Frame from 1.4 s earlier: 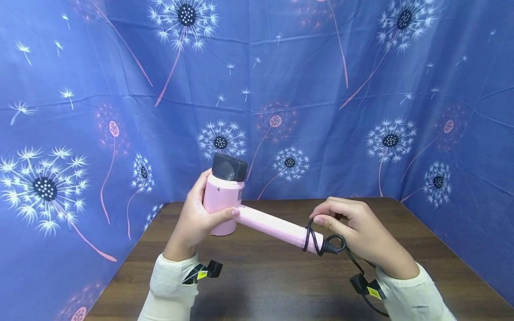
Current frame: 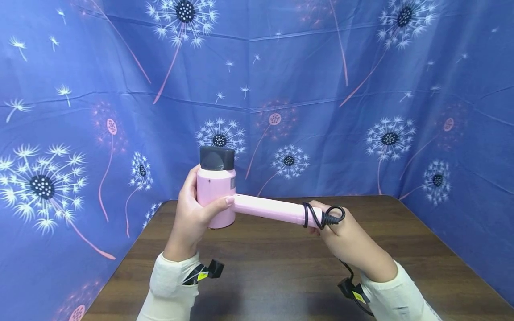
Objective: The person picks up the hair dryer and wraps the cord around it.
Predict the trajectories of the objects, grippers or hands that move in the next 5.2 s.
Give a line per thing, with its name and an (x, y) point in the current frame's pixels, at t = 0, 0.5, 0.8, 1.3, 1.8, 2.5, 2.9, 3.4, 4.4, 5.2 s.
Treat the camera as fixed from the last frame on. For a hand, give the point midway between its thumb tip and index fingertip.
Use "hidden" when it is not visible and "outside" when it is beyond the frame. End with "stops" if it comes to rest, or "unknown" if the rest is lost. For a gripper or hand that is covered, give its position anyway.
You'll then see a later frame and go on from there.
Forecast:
pink hair dryer with black cord: (239, 203) (236, 200) (236, 198) (235, 197) (234, 194) (232, 192) stops
left hand: (225, 181) (222, 179) (220, 178) (219, 176) (217, 175) stops
right hand: (315, 222) (308, 224) (305, 223) (303, 225) (306, 232) (307, 236) (309, 237) (310, 236) (314, 229) (320, 222)

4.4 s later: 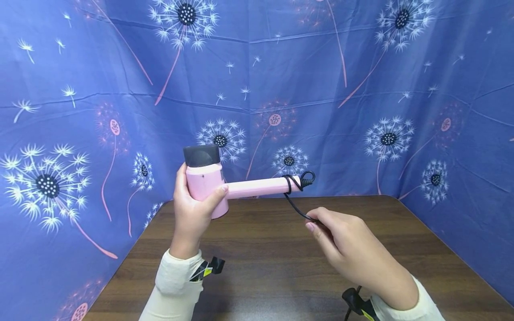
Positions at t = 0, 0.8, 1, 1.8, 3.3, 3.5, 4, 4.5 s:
pink hair dryer with black cord: (230, 190) (231, 191) (232, 191) (239, 200) (245, 210) stops
left hand: (214, 172) (215, 173) (216, 173) (227, 178) (235, 186) stops
right hand: (313, 227) (318, 219) (320, 218) (329, 212) (332, 208) (332, 208) (329, 207) (327, 207)

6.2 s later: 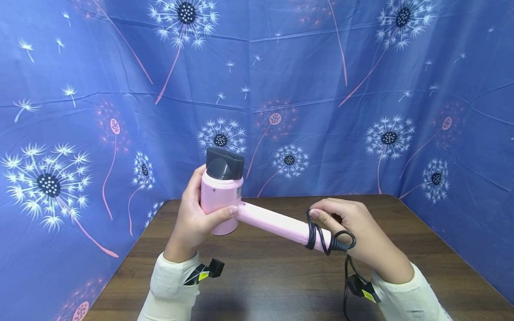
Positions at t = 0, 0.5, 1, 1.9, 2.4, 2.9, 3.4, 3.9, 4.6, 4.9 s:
pink hair dryer with black cord: (243, 211) (242, 206) (241, 203) (239, 196) (235, 192) (232, 190) (228, 188) (226, 187) (237, 194) (242, 199)
left hand: (232, 187) (229, 184) (228, 182) (225, 176) (218, 174) unknown
right hand: (316, 217) (314, 221) (320, 227) (306, 223) (308, 227) (307, 227) (310, 231) (315, 239) (325, 228) (330, 222)

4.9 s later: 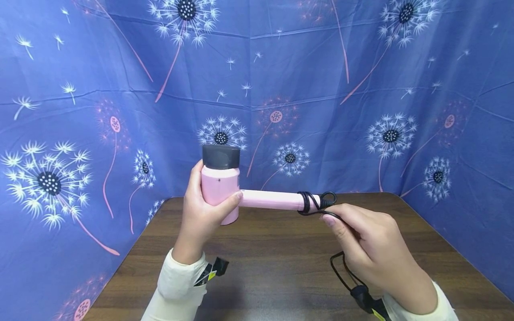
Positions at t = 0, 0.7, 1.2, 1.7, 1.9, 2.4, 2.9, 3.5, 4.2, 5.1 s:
pink hair dryer with black cord: (243, 198) (247, 203) (247, 203) (248, 205) (248, 206) (249, 208) (248, 211) (246, 213) stops
left hand: (230, 176) (235, 179) (237, 180) (237, 181) (237, 181) (240, 184) (240, 187) (239, 189) (237, 190) (234, 189)
right hand: (331, 221) (335, 215) (336, 212) (335, 211) (335, 211) (334, 209) (332, 208) (332, 211) (330, 215) (327, 212)

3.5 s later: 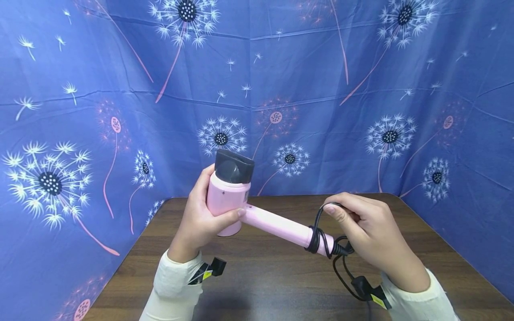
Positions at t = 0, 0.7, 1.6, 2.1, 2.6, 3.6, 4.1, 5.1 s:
pink hair dryer with black cord: (247, 213) (245, 216) (244, 213) (244, 210) (242, 208) (239, 201) (237, 198) (234, 193)
left hand: (239, 189) (237, 190) (234, 189) (234, 187) (230, 184) (225, 179) (222, 176) (217, 174)
right hand: (332, 211) (330, 215) (327, 212) (323, 210) (317, 215) (320, 225) (306, 220) (302, 228)

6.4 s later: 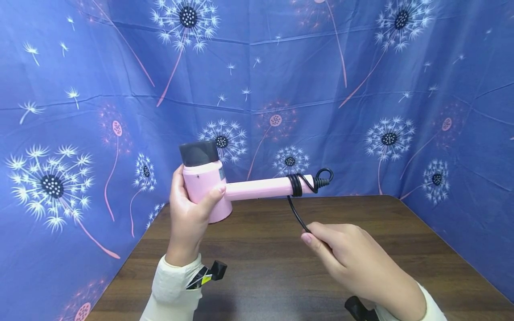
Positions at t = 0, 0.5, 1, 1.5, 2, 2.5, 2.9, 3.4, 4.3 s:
pink hair dryer with black cord: (230, 191) (232, 192) (235, 193) (237, 195) (240, 199) (242, 200) (245, 201) (244, 202) (247, 206)
left hand: (213, 174) (215, 174) (218, 175) (221, 177) (225, 178) (228, 179) (232, 180) (231, 180) (236, 183)
right hand: (318, 247) (322, 248) (323, 244) (325, 239) (328, 235) (328, 231) (329, 228) (328, 227) (332, 216)

